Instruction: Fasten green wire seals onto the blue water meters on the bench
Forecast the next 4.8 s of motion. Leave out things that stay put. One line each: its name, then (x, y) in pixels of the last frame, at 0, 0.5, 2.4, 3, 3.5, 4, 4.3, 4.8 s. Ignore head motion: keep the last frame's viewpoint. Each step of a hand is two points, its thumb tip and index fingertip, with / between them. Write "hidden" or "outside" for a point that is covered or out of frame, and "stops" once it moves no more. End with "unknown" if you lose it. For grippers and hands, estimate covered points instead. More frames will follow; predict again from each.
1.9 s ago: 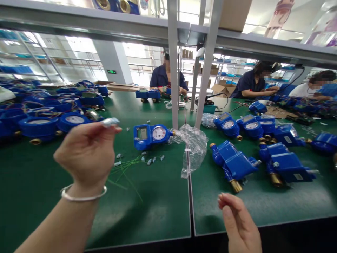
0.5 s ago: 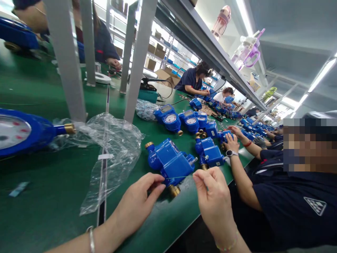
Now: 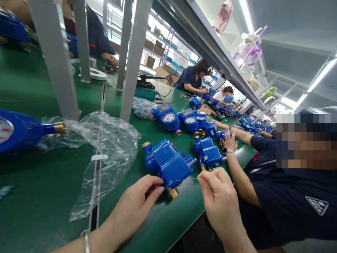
small pale blue plastic seal: hidden hidden (186, 202) (187, 205) (186, 209) (187, 203) stops
thin green sealing wire: (181, 179) (181, 179) (176, 216) (165, 187) (165, 188) (166, 184) stops
left hand: (163, 188)/(164, 185) (163, 189)/(164, 185) (171, 206)/(166, 214) (170, 203)/(163, 210) (170, 203)/(165, 211) (169, 202)/(163, 210) (170, 203)/(164, 209) (170, 205)/(164, 212)
right hand: (203, 179)/(199, 179) (202, 178)/(198, 179) (191, 202)/(190, 198) (193, 208)/(195, 195) (193, 212)/(194, 199) (193, 207)/(194, 195) (191, 207)/(193, 195) (191, 209)/(195, 197)

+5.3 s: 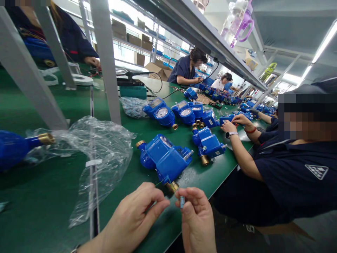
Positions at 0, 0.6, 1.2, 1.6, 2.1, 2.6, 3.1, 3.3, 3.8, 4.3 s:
blue water meter with brass fittings: (164, 159) (164, 159) (164, 159) (164, 159) (164, 159) (164, 159) (167, 177) stops
small pale blue plastic seal: (182, 202) (182, 204) (182, 200) (190, 205) (196, 208) (202, 212) (208, 216) (206, 222) (201, 224) (200, 225)
thin green sealing wire: (159, 183) (160, 184) (164, 189) (167, 193) (170, 218) (169, 214) (189, 210) stops
left hand: (163, 201)/(161, 209) (163, 202)/(162, 210) (165, 200)/(161, 208) (176, 213)/(178, 225) (164, 218)/(165, 231) (174, 245)/outside (190, 225)/(187, 235) (193, 227)/(191, 240) (187, 230)/(188, 244) (188, 230)/(187, 244)
right hand: (187, 205)/(190, 192) (186, 207)/(190, 193) (182, 210)/(185, 193) (195, 207)/(195, 195) (188, 200)/(194, 182) (193, 202)/(192, 196) (213, 220)/(207, 204) (208, 229)/(206, 211) (203, 236)/(200, 214) (199, 238)/(198, 217)

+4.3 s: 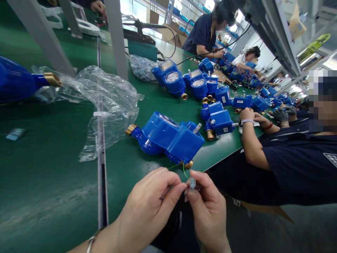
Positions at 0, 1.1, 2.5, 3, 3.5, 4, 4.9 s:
small pale blue plastic seal: (192, 183) (189, 184) (181, 187) (181, 184) (183, 181) (178, 205) (179, 195)
left hand: (180, 184)/(177, 194) (179, 183)/(178, 199) (181, 183)/(185, 190) (179, 182)/(185, 188) (177, 183)/(181, 174) (181, 189)/(164, 214) (183, 185)/(173, 211)
right hand: (190, 193)/(192, 176) (189, 193)/(191, 176) (185, 189)/(177, 207) (183, 189)/(177, 202) (188, 183)/(186, 201) (183, 213)/(175, 215) (180, 197)/(175, 203)

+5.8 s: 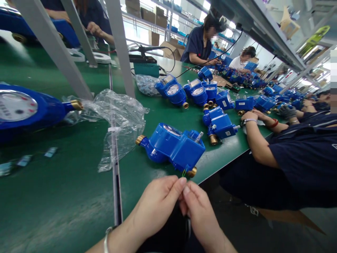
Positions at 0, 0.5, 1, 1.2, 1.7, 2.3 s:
blue water meter with brass fittings: (173, 147) (173, 147) (172, 146) (172, 146) (171, 145) (168, 153)
small pale blue plastic seal: (185, 187) (185, 181) (188, 179) (188, 177) (186, 178) (182, 179)
left hand: (187, 180)/(183, 201) (187, 174)/(184, 192) (190, 170)/(187, 188) (190, 169)/(189, 184) (189, 165)/(188, 181) (166, 166)/(164, 177)
right hand: (187, 190)/(182, 202) (188, 184)/(184, 188) (191, 175)/(190, 191) (188, 180)/(185, 180) (191, 170)/(189, 183) (207, 160)/(207, 152)

